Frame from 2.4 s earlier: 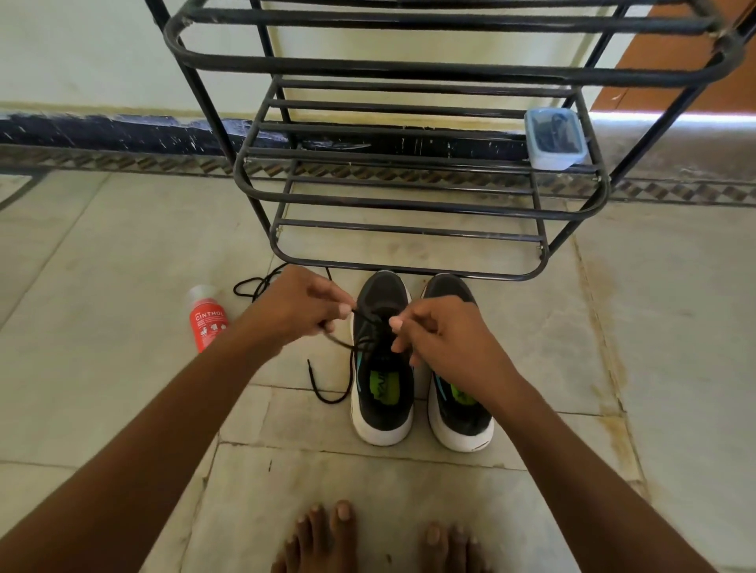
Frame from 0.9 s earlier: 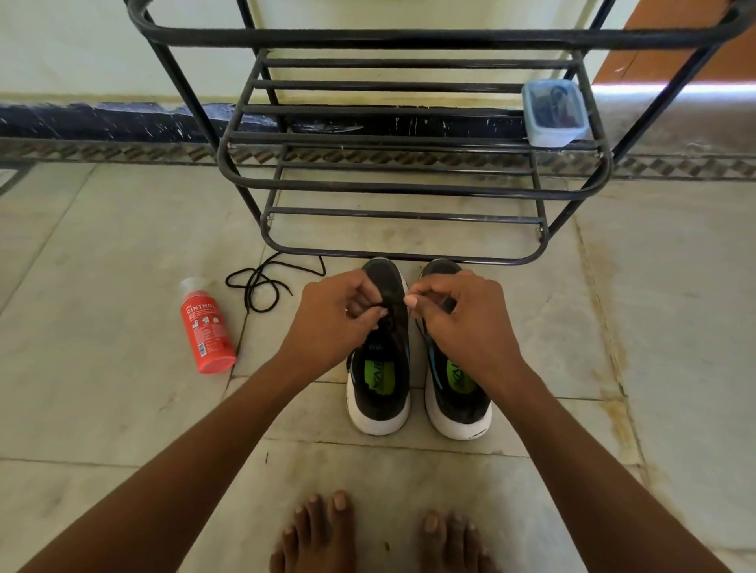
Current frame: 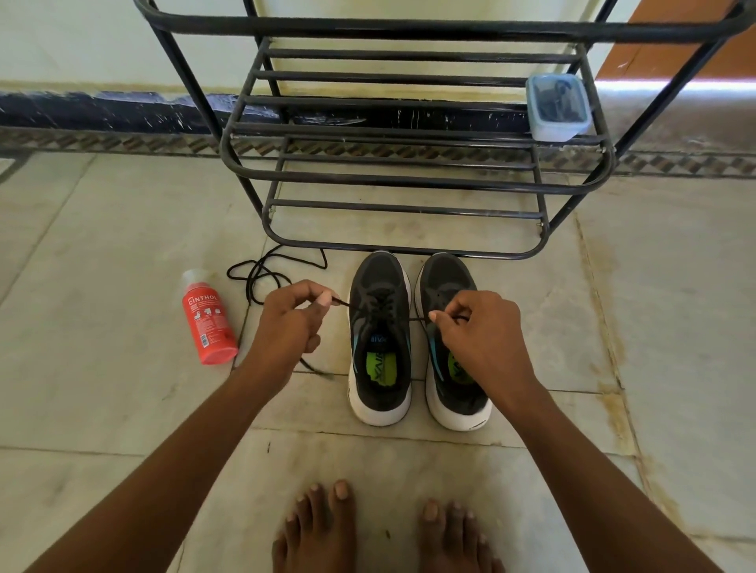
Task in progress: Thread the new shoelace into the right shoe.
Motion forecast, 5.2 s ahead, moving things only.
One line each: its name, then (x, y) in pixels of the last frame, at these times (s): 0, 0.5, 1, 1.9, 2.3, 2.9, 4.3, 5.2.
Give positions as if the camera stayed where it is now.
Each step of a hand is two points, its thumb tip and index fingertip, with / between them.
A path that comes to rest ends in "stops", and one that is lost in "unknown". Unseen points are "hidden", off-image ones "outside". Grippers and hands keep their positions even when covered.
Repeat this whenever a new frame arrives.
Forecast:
left hand: (323, 297)/(336, 304) (312, 315)/(311, 316) (312, 317)/(309, 319) (369, 303)/(375, 295) (387, 316)/(382, 284) (344, 290)/(344, 295) (378, 301)/(378, 290) (319, 320)/(331, 316)
right hand: (434, 308)/(443, 321) (456, 308)/(467, 322) (465, 312)/(474, 325) (419, 292)/(403, 300) (402, 304)/(391, 298) (409, 292)/(402, 293) (393, 296)/(391, 279) (438, 317)/(439, 307)

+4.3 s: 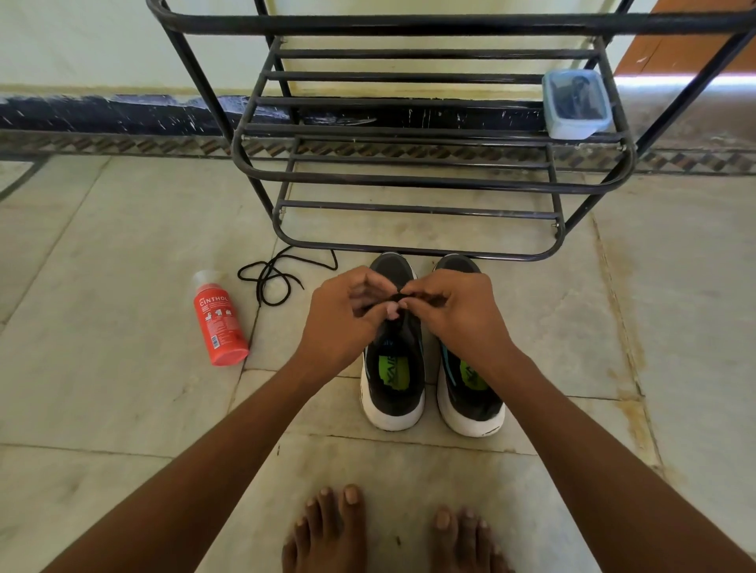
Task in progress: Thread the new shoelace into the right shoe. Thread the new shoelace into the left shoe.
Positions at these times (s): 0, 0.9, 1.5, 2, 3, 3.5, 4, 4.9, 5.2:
black shoelace: (397, 302) (392, 322) (393, 325) (392, 322) (397, 328) stops
black shoelace: (274, 273) (274, 273) (274, 273) (274, 273) (274, 273) (298, 264) (279, 297) (324, 299) (331, 305)
left hand: (389, 304)/(390, 293) (330, 322)/(342, 318) (323, 328)/(337, 322) (342, 323)/(343, 314) (280, 296)/(295, 286) (278, 286)/(287, 267) (227, 252)/(228, 225) (326, 330)/(322, 321) (318, 310)/(313, 314)
right hand: (405, 298)/(403, 281) (451, 320)/(452, 310) (459, 320)/(463, 313) (452, 322)/(459, 313) (343, 304)/(339, 282) (333, 304)/(332, 281) (285, 327)/(279, 318) (344, 293)/(338, 291) (340, 316)/(329, 284)

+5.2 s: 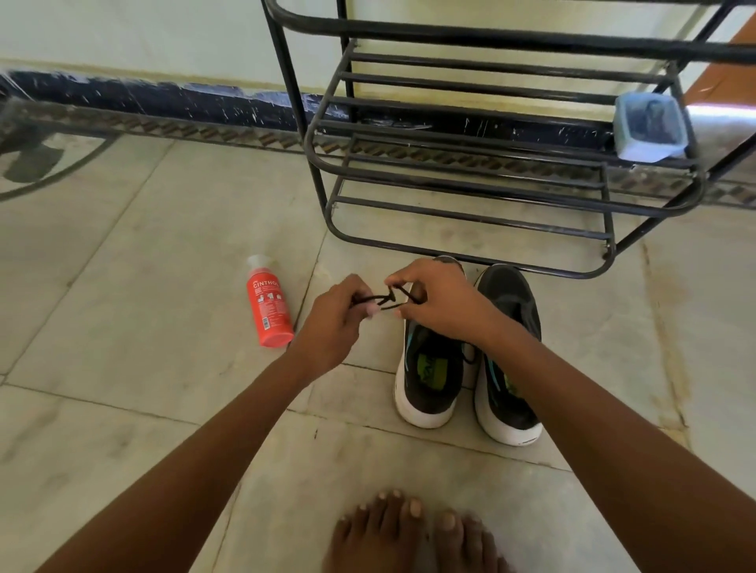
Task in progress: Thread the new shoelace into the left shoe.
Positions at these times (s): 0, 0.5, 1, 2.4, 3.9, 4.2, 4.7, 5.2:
black shoelace: (385, 299) (464, 355) (559, 462) (499, 435) (493, 434) (526, 308) (546, 306) (554, 252)
left hand: (371, 303)/(367, 306) (469, 360)/(461, 359) (534, 404)/(520, 404) (515, 297)/(514, 300) (510, 311)/(515, 304) (510, 309)/(513, 301) (509, 310)/(511, 301) (567, 252)/(561, 244)
right hand: (392, 310)/(384, 279) (478, 375)/(467, 369) (556, 448)/(537, 434) (529, 330)/(529, 332) (607, 276)/(603, 278) (626, 273)/(620, 275) (650, 306)/(635, 302) (549, 286)/(556, 253)

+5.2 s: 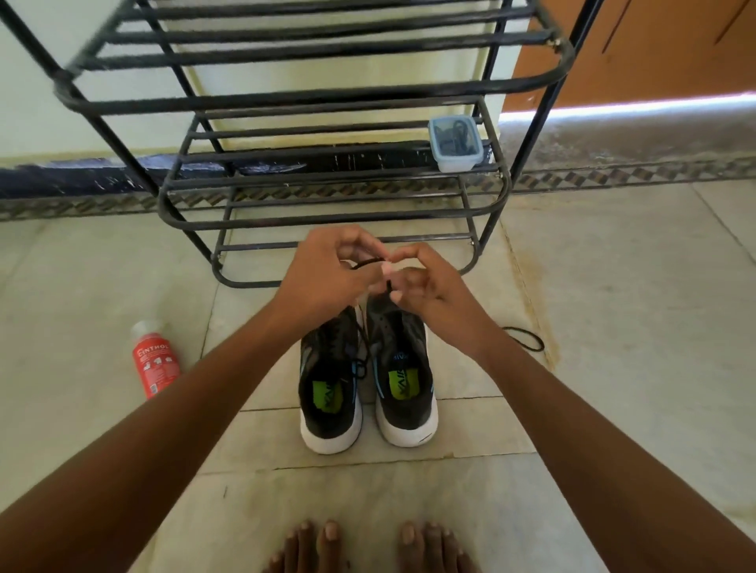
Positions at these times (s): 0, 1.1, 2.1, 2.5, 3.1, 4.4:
black shoelace: (380, 266) (394, 259) (483, 324) (472, 324) stops
left hand: (391, 263)/(386, 257) (361, 250)/(366, 254) (397, 340)/(382, 325) (378, 328)/(370, 316) (374, 329)/(374, 321) (369, 315)/(373, 318)
right hand: (394, 294)/(392, 264) (415, 256)/(407, 260) (408, 294)/(405, 299) (396, 318)/(391, 318) (393, 319)/(391, 323) (384, 321)/(376, 309)

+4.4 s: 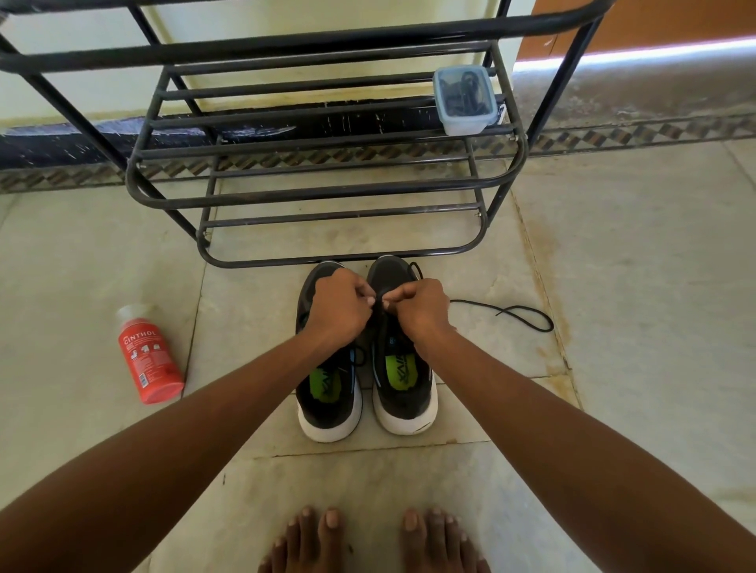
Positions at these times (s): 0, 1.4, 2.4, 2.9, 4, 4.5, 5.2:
black shoelace: (472, 304) (464, 306) (382, 283) (380, 260) (369, 171) (424, 297) (409, 294)
left hand: (368, 297)/(372, 301) (364, 290)/(350, 302) (345, 163)/(357, 177) (311, 79)/(308, 139) outside (356, 234)/(383, 244) (379, 310)/(381, 301)
right hand: (384, 302)/(375, 291) (383, 329)/(420, 291) (441, 225)/(439, 242) (457, 163)/(466, 164) (435, 22)/(406, 63) (460, 214)/(439, 209) (435, 293)/(424, 287)

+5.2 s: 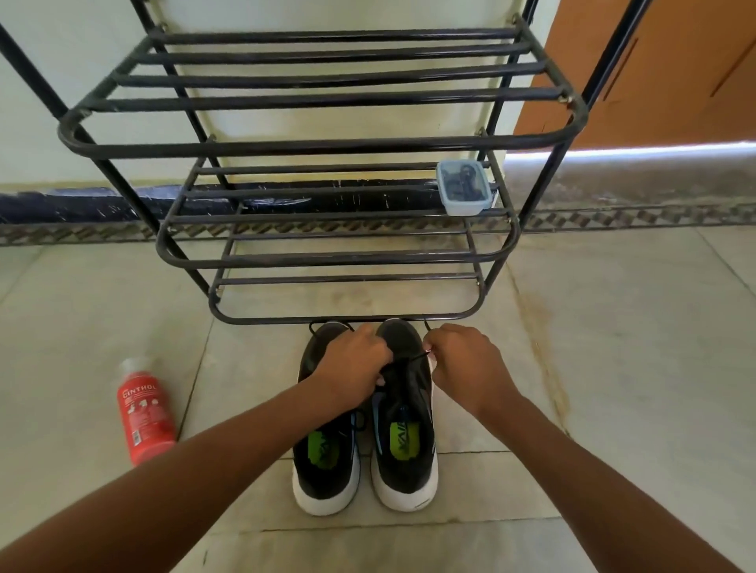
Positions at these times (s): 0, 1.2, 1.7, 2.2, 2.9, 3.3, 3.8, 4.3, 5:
black shoelace: (411, 357) (404, 266) (411, 264) (415, 262) (421, 263) (425, 331) (438, 376) (380, 342) (384, 364)
left hand: (380, 372)/(383, 362) (361, 46)/(365, 34) (388, 6)/(384, 21) (390, 6)/(387, 19) (402, 13)/(403, 18) (381, 144)/(395, 154) (379, 339)/(378, 325) (389, 386)/(380, 369) (376, 380)/(381, 365)
right hand: (436, 358)/(425, 350) (488, 34)/(476, 37) (473, 4)/(466, 6) outside (486, 1)/outside (491, 116)/(469, 128) (430, 317)/(428, 310) (409, 367)/(406, 360) (395, 365)/(387, 364)

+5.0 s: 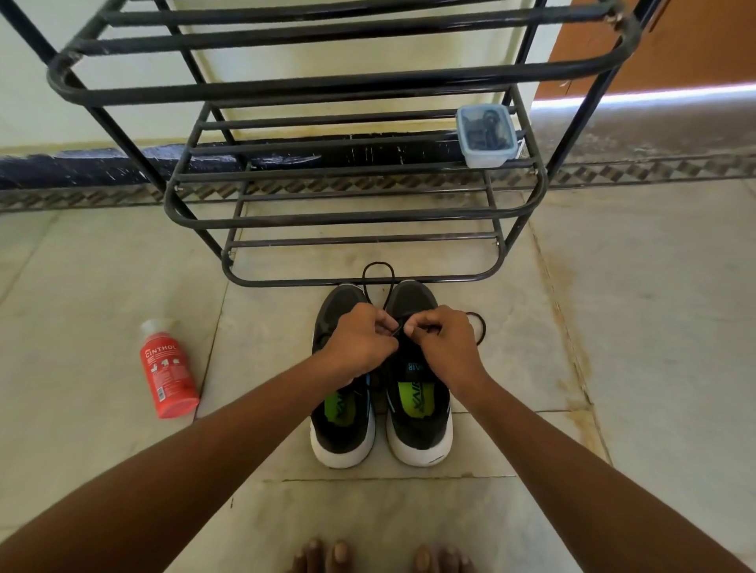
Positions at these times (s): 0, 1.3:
left hand: (392, 341)/(397, 327) (384, 327)/(393, 329)

